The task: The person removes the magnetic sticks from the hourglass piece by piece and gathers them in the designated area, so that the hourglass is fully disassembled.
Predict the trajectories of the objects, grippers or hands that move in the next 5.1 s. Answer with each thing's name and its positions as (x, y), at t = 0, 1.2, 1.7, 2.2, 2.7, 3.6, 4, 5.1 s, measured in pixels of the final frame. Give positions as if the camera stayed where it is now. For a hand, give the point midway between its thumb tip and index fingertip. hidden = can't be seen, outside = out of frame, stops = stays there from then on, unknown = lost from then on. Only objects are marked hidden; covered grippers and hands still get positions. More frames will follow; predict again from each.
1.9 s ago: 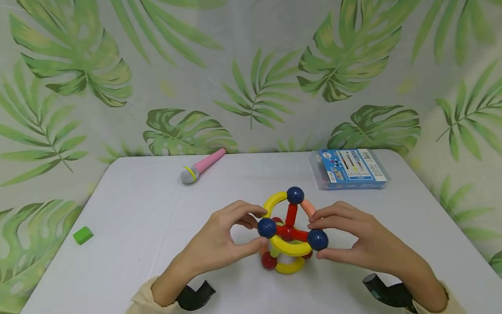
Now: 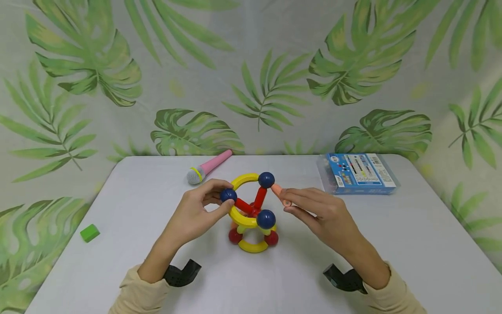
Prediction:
peach curved magnetic stick: (281, 194) (294, 189) (301, 184) (309, 226) (299, 228) (312, 230) stops
dark blue magnetic ball: (266, 180) (272, 184) (272, 184) (272, 184) stops
yellow curved magnetic stick: (243, 179) (238, 188) stops
right hand: (288, 204) (308, 187) (315, 188) (316, 233) (308, 236) (311, 228) (300, 199) (277, 189)

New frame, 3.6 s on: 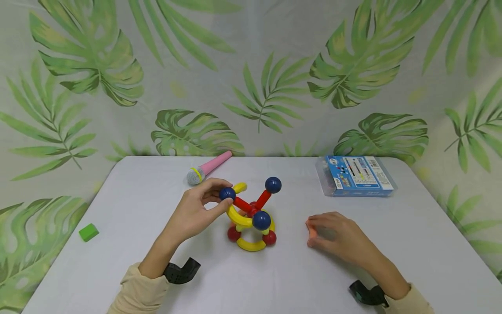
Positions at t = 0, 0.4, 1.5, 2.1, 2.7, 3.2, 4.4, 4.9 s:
dark blue magnetic ball: (273, 185) (273, 185) (276, 187) (300, 193) (315, 199) (312, 205) (313, 201) (313, 201)
right hand: (311, 229) (300, 200) (278, 190) (302, 195) (317, 200) (315, 205) (321, 196) (292, 189)

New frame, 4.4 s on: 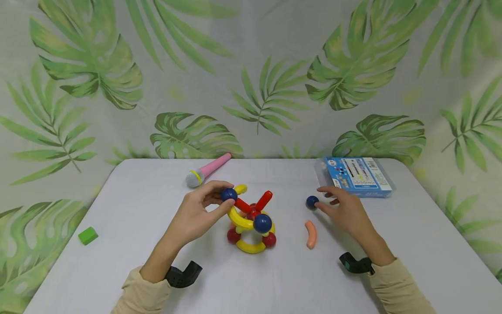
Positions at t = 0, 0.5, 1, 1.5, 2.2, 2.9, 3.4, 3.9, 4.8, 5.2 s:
yellow curved magnetic stick: (240, 188) (239, 189) (241, 188) (242, 190) (256, 172) (316, 192) (328, 220) (324, 232) (320, 233) (320, 234)
right hand: (320, 197) (291, 191) (256, 185) (249, 191) (262, 175) (319, 192) (331, 218) (325, 227) (321, 229) (318, 216)

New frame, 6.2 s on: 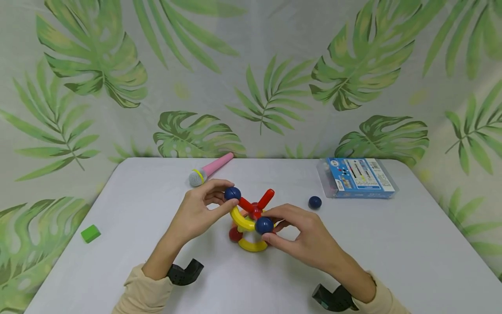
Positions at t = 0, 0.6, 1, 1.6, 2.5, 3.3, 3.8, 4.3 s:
dark blue magnetic ball: (264, 226) (269, 216) (272, 211) (289, 205) (331, 194) (329, 202) stops
yellow curved magnetic stick: (242, 221) (245, 216) (248, 214) stops
right hand: (266, 227) (271, 219) (274, 213) (292, 208) (334, 195) (333, 201) (334, 200) (321, 196)

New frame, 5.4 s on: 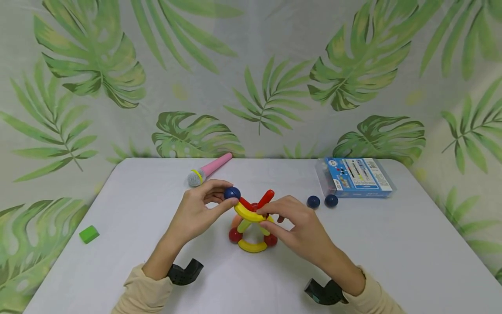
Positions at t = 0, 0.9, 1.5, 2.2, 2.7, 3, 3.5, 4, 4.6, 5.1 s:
yellow curved magnetic stick: (248, 215) (306, 218) (335, 234) (337, 235) (336, 236) (332, 235) (330, 235) (332, 236) (332, 241) (332, 241)
dark blue magnetic ball: (232, 194) (230, 192) (231, 191) (230, 191) (231, 191) (231, 192) (231, 192) (231, 193) (236, 192) (244, 192)
right hand: (263, 219) (319, 214) (335, 220) (335, 220) (333, 229) (330, 228) (330, 228) (331, 230) (321, 215) (286, 207)

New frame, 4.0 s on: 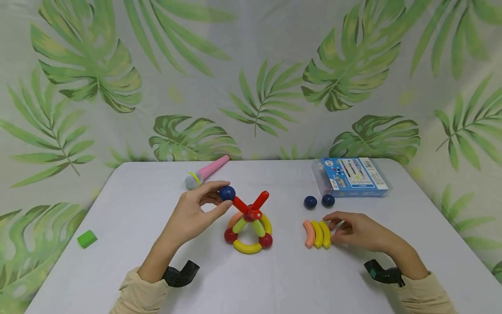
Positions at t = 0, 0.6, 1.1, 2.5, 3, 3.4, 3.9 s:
dark blue magnetic ball: (227, 194) (233, 193) (240, 193) (274, 197) (326, 191) (342, 195) (342, 199)
left hand: (234, 195) (236, 196) (245, 199) (249, 199) stops
right hand: (328, 230) (317, 214) (282, 206) (277, 199) (328, 193) (344, 196) (345, 200)

